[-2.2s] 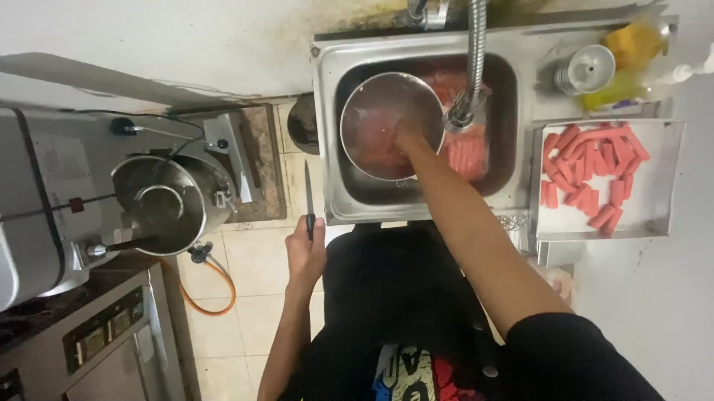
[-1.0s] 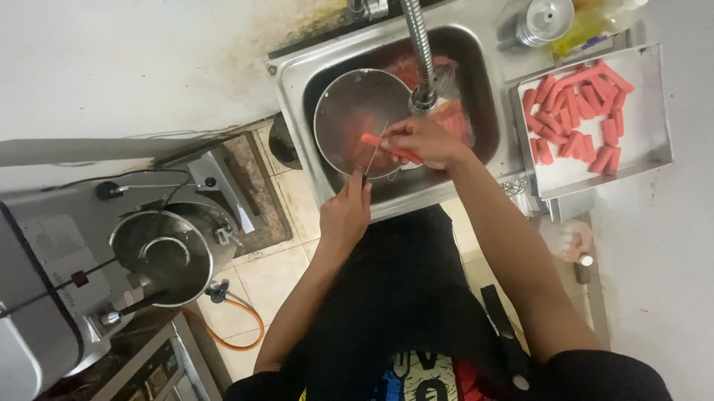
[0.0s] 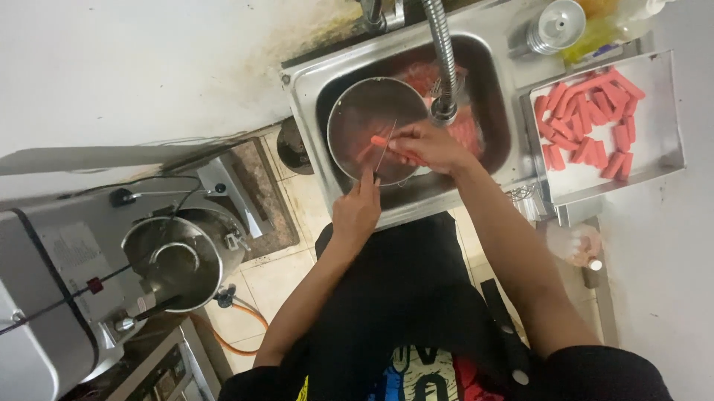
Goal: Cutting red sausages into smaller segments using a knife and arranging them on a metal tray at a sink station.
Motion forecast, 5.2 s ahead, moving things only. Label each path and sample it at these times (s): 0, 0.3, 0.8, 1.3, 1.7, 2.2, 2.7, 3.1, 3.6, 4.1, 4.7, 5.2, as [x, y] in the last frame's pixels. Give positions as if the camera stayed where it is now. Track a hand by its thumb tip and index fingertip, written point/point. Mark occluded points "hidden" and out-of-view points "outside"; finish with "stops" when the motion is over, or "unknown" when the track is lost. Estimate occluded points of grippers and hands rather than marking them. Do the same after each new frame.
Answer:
black-handled knife: [384, 154] [387, 152] [393, 154] [393, 147] [375, 135] [353, 137] [404, 126] [392, 120] [394, 136] [359, 122] [440, 161] [476, 176]
red sausage: [398, 149] [401, 151] [408, 152] [397, 168] [409, 157] [443, 135] [416, 165] [413, 171] [422, 164] [460, 143] [466, 152] [481, 157]
left hand: [375, 180]/[370, 165] [379, 182]/[373, 167] [384, 182]/[378, 166] [395, 176]/[384, 166] [398, 168]/[386, 165] [376, 168]/[366, 162] [409, 155]/[407, 156] [403, 162]/[402, 164] [410, 173]/[408, 181] [373, 150]/[373, 157] [441, 190]/[441, 163] [465, 205]/[469, 177]
right hand: [388, 145]/[384, 148] [395, 145]/[390, 145] [401, 156]/[401, 150] [397, 171]/[394, 165] [413, 142]/[405, 138] [458, 119]/[444, 119] [425, 150]/[414, 152] [422, 157]/[406, 153] [443, 144]/[414, 153] [483, 126]/[466, 131] [480, 141]/[465, 132] [496, 146]/[478, 140]

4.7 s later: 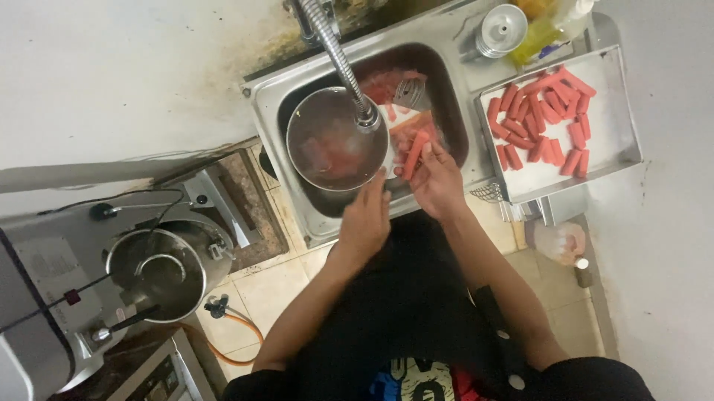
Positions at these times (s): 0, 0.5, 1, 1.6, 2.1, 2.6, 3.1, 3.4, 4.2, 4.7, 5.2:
black-handled knife: [386, 165] [420, 178] [426, 171] [425, 173] [425, 171] [426, 179] [434, 183] [446, 180] [422, 175] [349, 210] [292, 231]
red sausage: [415, 155] [427, 159] [435, 157] [433, 158] [431, 157] [433, 160] [439, 165] [452, 162] [553, 145] hidden hidden
left hand: [389, 193]/[387, 167] [412, 206]/[413, 179] [418, 206]/[420, 179] [417, 205]/[418, 178] [419, 206]/[419, 180] [421, 200]/[415, 188] [429, 198]/[419, 207] [441, 192]/[430, 202] [421, 195]/[420, 209] [359, 224]/[365, 242] [304, 247]/[312, 261]
right hand: [427, 144]/[413, 136] [441, 148]/[423, 143] [445, 151]/[432, 139] [447, 151]/[430, 138] [445, 148]/[428, 134] [460, 140]/[410, 134] [471, 141]/[431, 164] [483, 140]/[443, 162] [545, 137]/[552, 134] [343, 152]/[339, 146] [322, 154]/[329, 150]

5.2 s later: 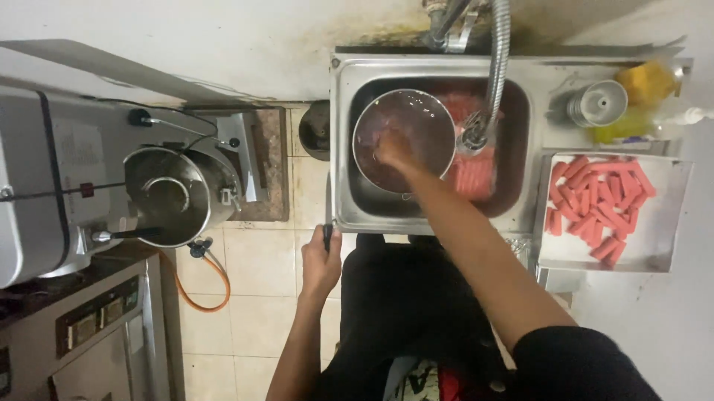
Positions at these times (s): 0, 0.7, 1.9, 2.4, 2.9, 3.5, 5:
black-handled knife: [328, 212] [386, 171] [385, 172] [390, 171] [394, 175] [401, 138] [394, 182]
red sausage: hidden [433, 166] [403, 163] [407, 161] [410, 169] [412, 180] [430, 182]
left hand: [334, 231]/[335, 247] [376, 199]/[379, 174] [370, 201]/[374, 179] [376, 197]/[381, 176] [381, 195]/[386, 174] [401, 180]/[395, 170] [401, 205]/[394, 199]
right hand: [367, 147]/[374, 145] [416, 164]/[415, 175] [401, 158]/[393, 161] [405, 157]/[398, 161] [407, 164]/[399, 166] [412, 182]/[406, 174] [443, 181]/[437, 164]

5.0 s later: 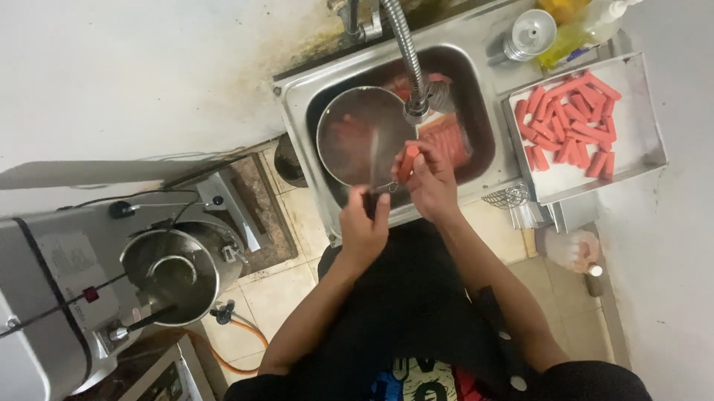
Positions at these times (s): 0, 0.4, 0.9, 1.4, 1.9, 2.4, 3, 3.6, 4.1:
black-handled knife: [373, 176] [389, 160] [379, 147] [397, 139] [417, 69] [538, 151] [565, 156] [582, 155] [585, 161]
red sausage: [407, 164] [401, 176] [413, 176] [514, 159] [501, 175] [543, 135] [574, 131] [587, 130] [595, 131]
left hand: [387, 195]/[379, 192] [396, 171]/[385, 189] [402, 187]/[402, 185] [413, 163]/[413, 166] [417, 92]/[416, 93] [540, 180]/[532, 152] [559, 182]/[553, 162] [577, 179]/[573, 161] [580, 181]/[578, 161]
right hand: [418, 158]/[407, 144] [408, 177]/[401, 161] [412, 166]/[408, 165] [534, 144]/[511, 154] [515, 162]/[496, 156] [546, 137]/[535, 116] [587, 128]/[570, 112] [599, 125]/[587, 109] [607, 128]/[595, 114]

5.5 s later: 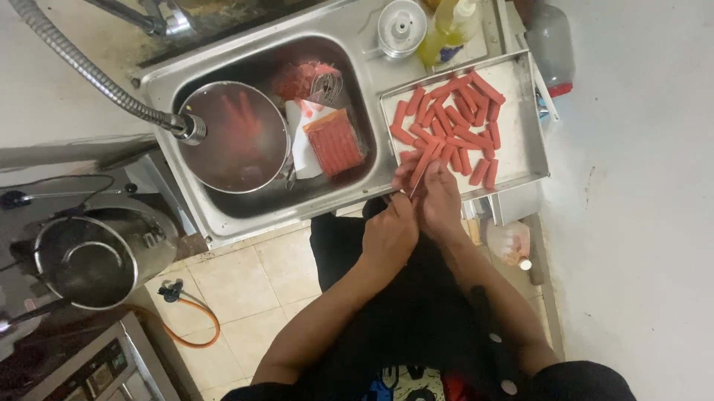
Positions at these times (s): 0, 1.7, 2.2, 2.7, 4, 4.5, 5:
black-handled knife: [416, 187] [251, 223] [175, 264] [212, 170] [244, 172] [241, 159] [235, 152]
red sausage: hidden hidden hidden [240, 145] [231, 156] [235, 165] [241, 172]
left hand: [414, 201]/[403, 207] [255, 248]/[262, 262] [182, 277]/[194, 289] [210, 202]/[211, 190] [238, 194]/[236, 200] [235, 185]/[232, 191] [236, 176]/[232, 166]
right hand: [438, 162]/[412, 156] [271, 148]/[275, 146] [283, 103]/[270, 105] [226, 146]/[241, 138] [226, 157]/[231, 166] [231, 163]/[236, 172] [236, 180]/[244, 167]

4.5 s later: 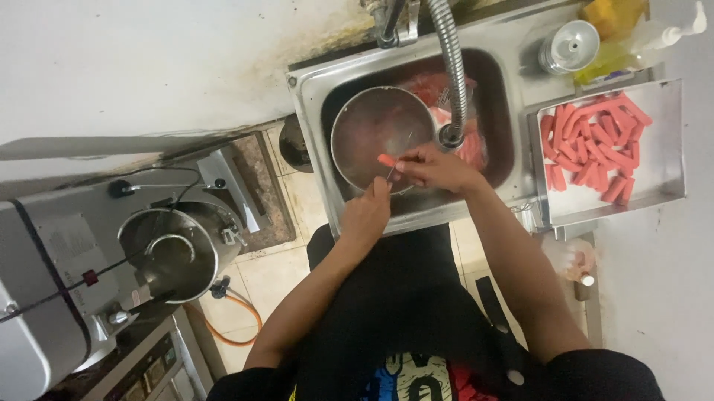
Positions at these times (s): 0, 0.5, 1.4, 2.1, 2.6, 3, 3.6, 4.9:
black-handled knife: [397, 162] [397, 154] [376, 137] [524, 196] [569, 192] [595, 179] [590, 153] [435, 87]
red sausage: [399, 167] [403, 174] [468, 154] [532, 190] [571, 196] [590, 186] [581, 174] [611, 170]
left hand: [390, 187]/[381, 192] [396, 178]/[389, 168] [389, 165]/[371, 159] [531, 204]/[516, 203] [574, 198]/[570, 198] [592, 182]/[583, 186] [578, 173]/[575, 180] [440, 108]/[437, 112]
right hand: [399, 166]/[396, 174] [404, 182]/[404, 170] [493, 132]/[465, 139] [532, 194]/[518, 174] [574, 195]/[553, 181] [581, 179]/[561, 170] [585, 173]/[575, 169] [616, 158]/[607, 151]

